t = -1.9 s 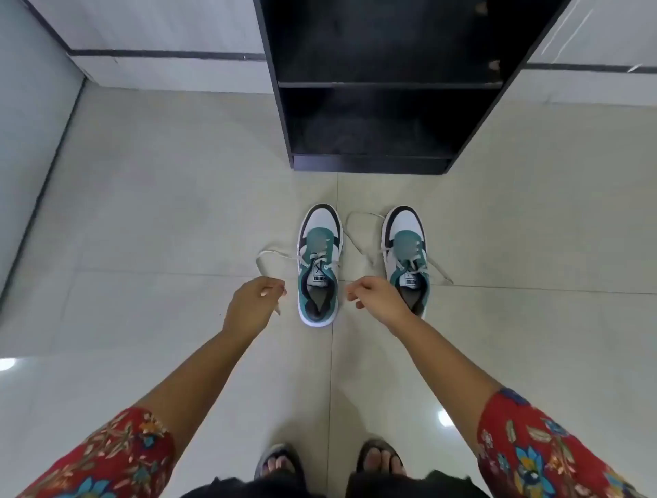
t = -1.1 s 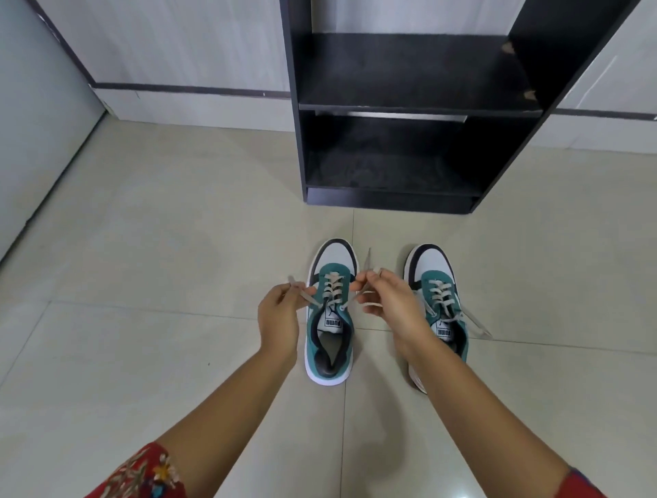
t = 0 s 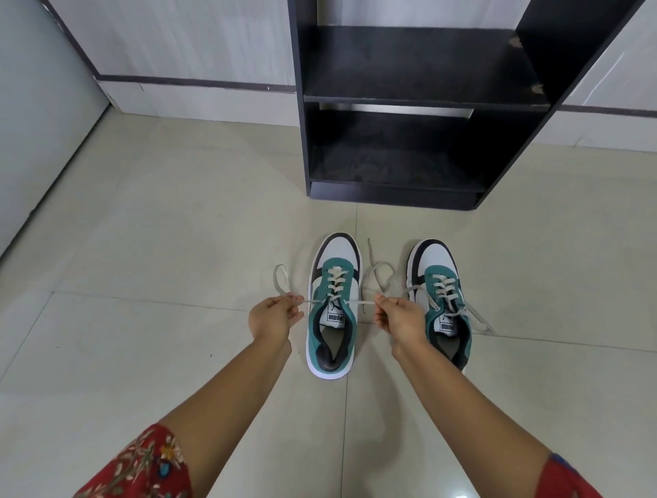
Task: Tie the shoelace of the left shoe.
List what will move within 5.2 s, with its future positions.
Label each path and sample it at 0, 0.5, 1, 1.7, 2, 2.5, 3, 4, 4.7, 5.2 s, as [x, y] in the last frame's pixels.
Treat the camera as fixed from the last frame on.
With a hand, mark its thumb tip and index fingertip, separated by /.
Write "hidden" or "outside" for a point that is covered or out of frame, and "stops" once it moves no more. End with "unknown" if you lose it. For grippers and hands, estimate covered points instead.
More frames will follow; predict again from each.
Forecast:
beige shoelace: [335, 296] [336, 281] [334, 282] [331, 286] [335, 281] [333, 293] [335, 297] [333, 285] [338, 293] [336, 291]
left hand: [293, 301]/[295, 301] [323, 278]/[330, 279] [324, 271]/[320, 293] [321, 268]/[317, 287] [304, 264]/[288, 286] [301, 296]/[308, 278] [312, 299]/[317, 296] [311, 275]/[327, 287] [335, 291]/[345, 281] [335, 299]/[329, 293]
right hand: [376, 296]/[377, 306] [347, 272]/[335, 280] [329, 306]/[338, 304] [327, 296]/[329, 304] [397, 254]/[420, 281] [370, 305]/[380, 295] [371, 303]/[366, 308] [347, 287]/[341, 299] [344, 304]/[342, 297] [350, 281]/[344, 289]

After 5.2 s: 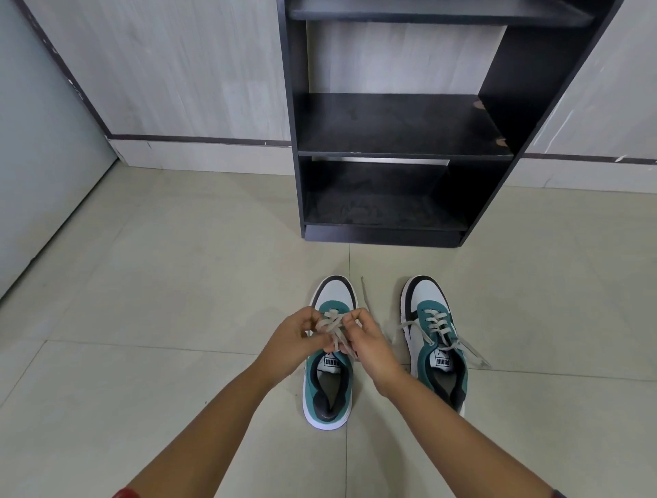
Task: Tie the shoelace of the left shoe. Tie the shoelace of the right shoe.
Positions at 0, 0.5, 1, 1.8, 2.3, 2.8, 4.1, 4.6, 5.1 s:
beige shoelace: [333, 328] [331, 339] [330, 333] [333, 340] [331, 346] [331, 341] [313, 338] stops
beige shoelace: [438, 331] [438, 331] [438, 331] [438, 331] [438, 331] [438, 331] [438, 331] [451, 365] [448, 366]
left hand: [332, 335]/[325, 330] [319, 345]/[322, 335] [328, 334]/[316, 331] [301, 328]/[304, 334] [286, 334]/[292, 334] [320, 342]/[299, 338] [400, 365]/[414, 340] [414, 357]/[411, 352] [373, 349]/[368, 357]
right hand: [345, 317]/[340, 325] [329, 335]/[324, 321] [330, 330]/[331, 343] [377, 342]/[372, 340] [377, 346]/[385, 350] [369, 346]/[364, 348] [433, 400]/[450, 372] [449, 375]/[448, 368] [480, 392]/[490, 396]

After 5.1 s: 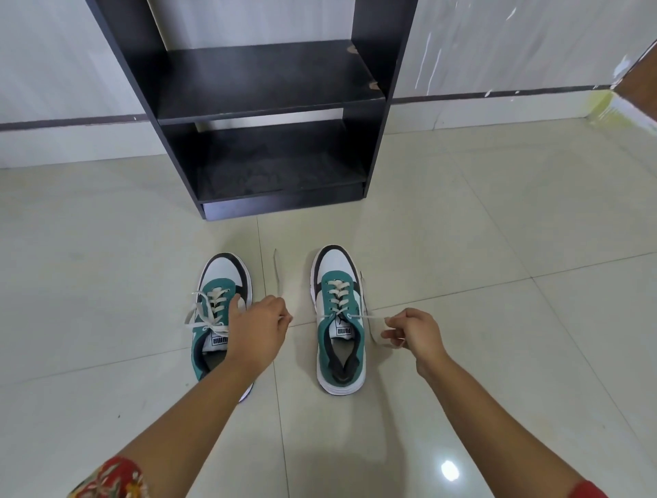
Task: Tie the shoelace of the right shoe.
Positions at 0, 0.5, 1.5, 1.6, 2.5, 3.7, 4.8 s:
beige shoelace: [340, 310] [337, 309] [336, 279] [340, 288] [332, 297] [337, 303] [336, 309]
left hand: [286, 313]/[282, 322] [284, 314]/[282, 314] [335, 288]/[342, 288] [329, 292]/[333, 291] [319, 291]/[315, 315] [315, 300]/[316, 301] [304, 303]/[307, 309]
right hand: [387, 325]/[394, 326] [380, 326]/[383, 330] [334, 307]/[334, 322] [338, 311]/[337, 323] [333, 321]/[331, 310] [357, 314]/[357, 319] [363, 308]/[366, 324]

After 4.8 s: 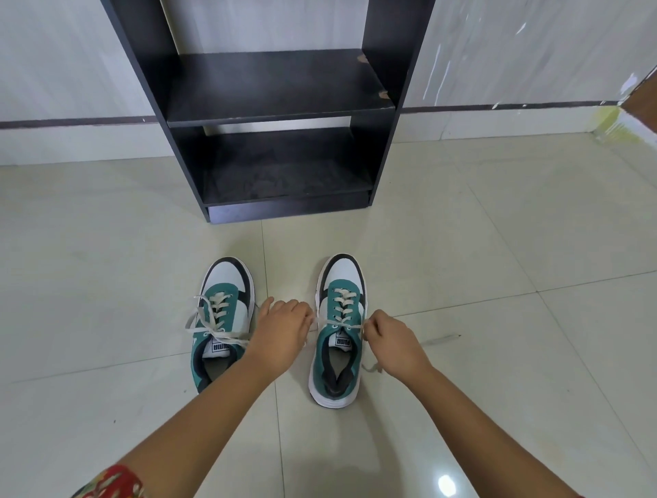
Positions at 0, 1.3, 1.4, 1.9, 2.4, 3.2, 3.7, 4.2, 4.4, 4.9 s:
beige shoelace: [342, 319] [339, 308] [342, 305] [346, 317] [336, 316] [337, 324] stops
left hand: [308, 311]/[310, 317] [342, 306]/[343, 311] [343, 303]/[343, 309] [332, 328]/[340, 319] [328, 314]/[320, 308] [310, 312]/[314, 321] [301, 310]/[295, 319] [298, 312]/[299, 321] stops
right hand: [368, 318]/[370, 334] [343, 306]/[338, 307] [351, 303]/[347, 307] [344, 316]/[340, 314] [349, 310]/[342, 327] [369, 334]/[376, 343] [371, 318]/[378, 330] [375, 327]/[386, 336] [373, 329]/[385, 338] [363, 328]/[373, 325]

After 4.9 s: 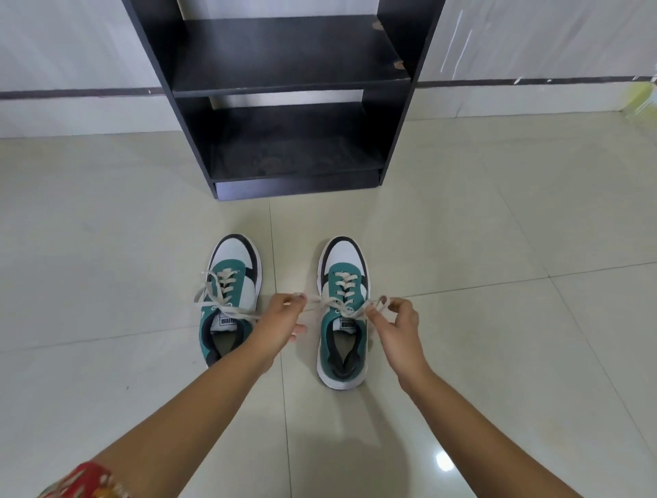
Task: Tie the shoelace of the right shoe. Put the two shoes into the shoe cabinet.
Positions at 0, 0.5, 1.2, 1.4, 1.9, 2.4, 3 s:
teal and white sneaker: [230, 304] [230, 304] [252, 302] [247, 268] outside outside outside
teal and white sneaker: [343, 312] [343, 312] [321, 301] [314, 274] outside outside outside
beige shoelace: [220, 299] [220, 299] [241, 288] [235, 256] outside outside outside
beige shoelace: [345, 306] [341, 307] [321, 284] [314, 258] outside outside outside
left hand: [304, 295]/[302, 299] [250, 374]/[227, 346] [261, 360]/[245, 354] [251, 336]/[232, 334] outside outside outside
right hand: [370, 308]/[379, 306] [335, 354]/[403, 311] [318, 350]/[331, 348] [320, 333]/[332, 327] [346, 1]/outside outside outside

